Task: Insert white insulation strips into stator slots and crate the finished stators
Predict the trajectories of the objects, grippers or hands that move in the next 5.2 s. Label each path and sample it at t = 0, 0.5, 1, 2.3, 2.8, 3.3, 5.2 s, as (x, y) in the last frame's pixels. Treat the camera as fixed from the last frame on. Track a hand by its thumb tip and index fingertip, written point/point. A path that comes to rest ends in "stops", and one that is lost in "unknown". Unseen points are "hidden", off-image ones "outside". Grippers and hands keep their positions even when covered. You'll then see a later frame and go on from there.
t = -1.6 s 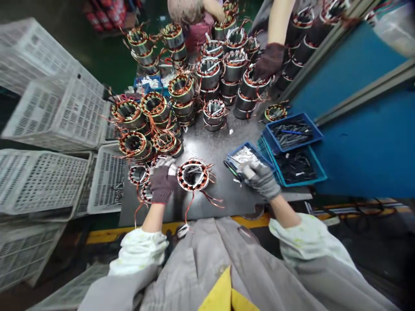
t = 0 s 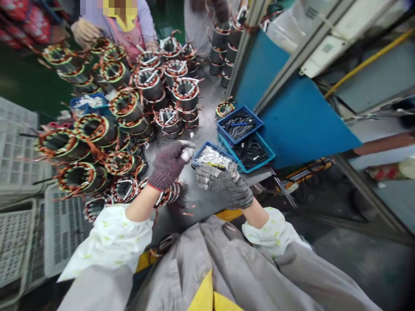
left hand: (192, 155)/(197, 148) (216, 155)/(215, 147) (183, 164)/(185, 157) (155, 183)/(154, 178) (155, 182)/(153, 178) (154, 180)/(151, 176) (157, 183)/(156, 179)

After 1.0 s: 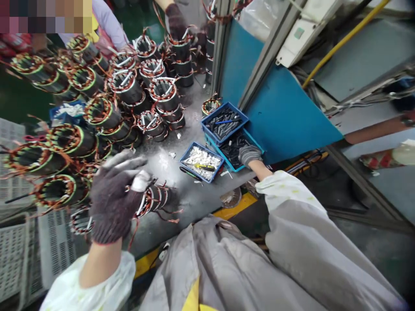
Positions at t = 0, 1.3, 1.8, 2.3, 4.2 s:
left hand: (151, 173)/(154, 166) (134, 192)/(134, 187) (134, 191)/(133, 186) (133, 189)/(131, 184) (135, 192)/(136, 187)

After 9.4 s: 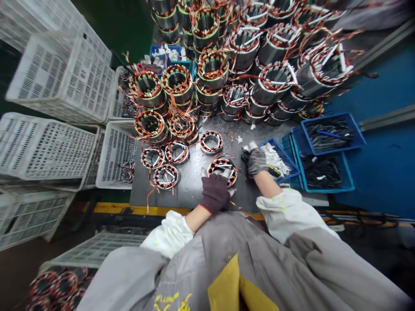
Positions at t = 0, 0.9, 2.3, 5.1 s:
copper-wound stator with white strips: (222, 170) (193, 167) stops
left hand: (232, 185)/(229, 175) (218, 181)/(221, 174) unknown
right hand: (243, 140)/(241, 147) (225, 180)/(225, 178) (217, 170)/(218, 169) unknown

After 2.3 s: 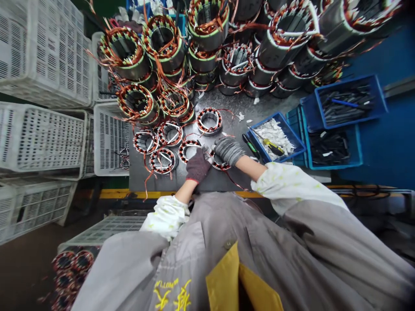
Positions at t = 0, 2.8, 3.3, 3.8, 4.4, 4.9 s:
copper-wound stator with white strips: (221, 155) (223, 159) (221, 157) (208, 146) stops
short stack of copper-wound stators: (235, 67) (235, 67) (235, 67) (235, 67) (233, 57) (236, 109)

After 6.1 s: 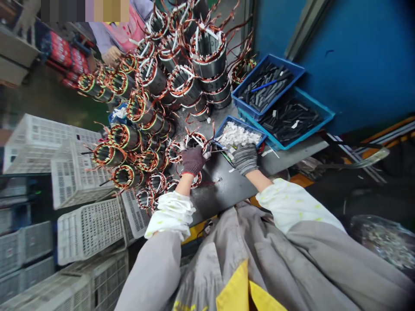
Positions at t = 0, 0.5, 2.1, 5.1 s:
short stack of copper-wound stators: (196, 148) (198, 155) (212, 171) (215, 168)
yellow-handled screwdriver: (239, 148) (241, 129) (236, 137) (236, 137)
left hand: (207, 154)/(201, 153) (204, 165)/(201, 164) (200, 189)/(199, 189) (211, 161)/(210, 154)
right hand: (228, 153)/(229, 147) (231, 131)/(238, 125) (216, 177)/(216, 175) (286, 125)/(286, 122)

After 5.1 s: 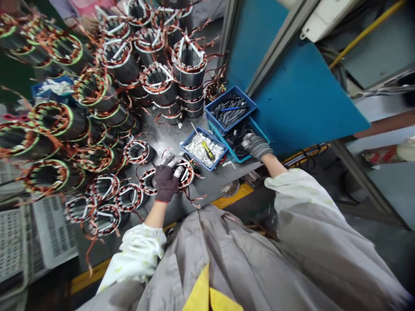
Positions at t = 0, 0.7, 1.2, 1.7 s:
short stack of copper-wound stators: (182, 174) (183, 173) (183, 173) (174, 170)
left hand: (180, 166)/(180, 160) (179, 167)/(178, 164) (180, 166)/(178, 162) (181, 176)/(178, 172)
right hand: (243, 144)/(243, 142) (193, 160)/(191, 162) unknown

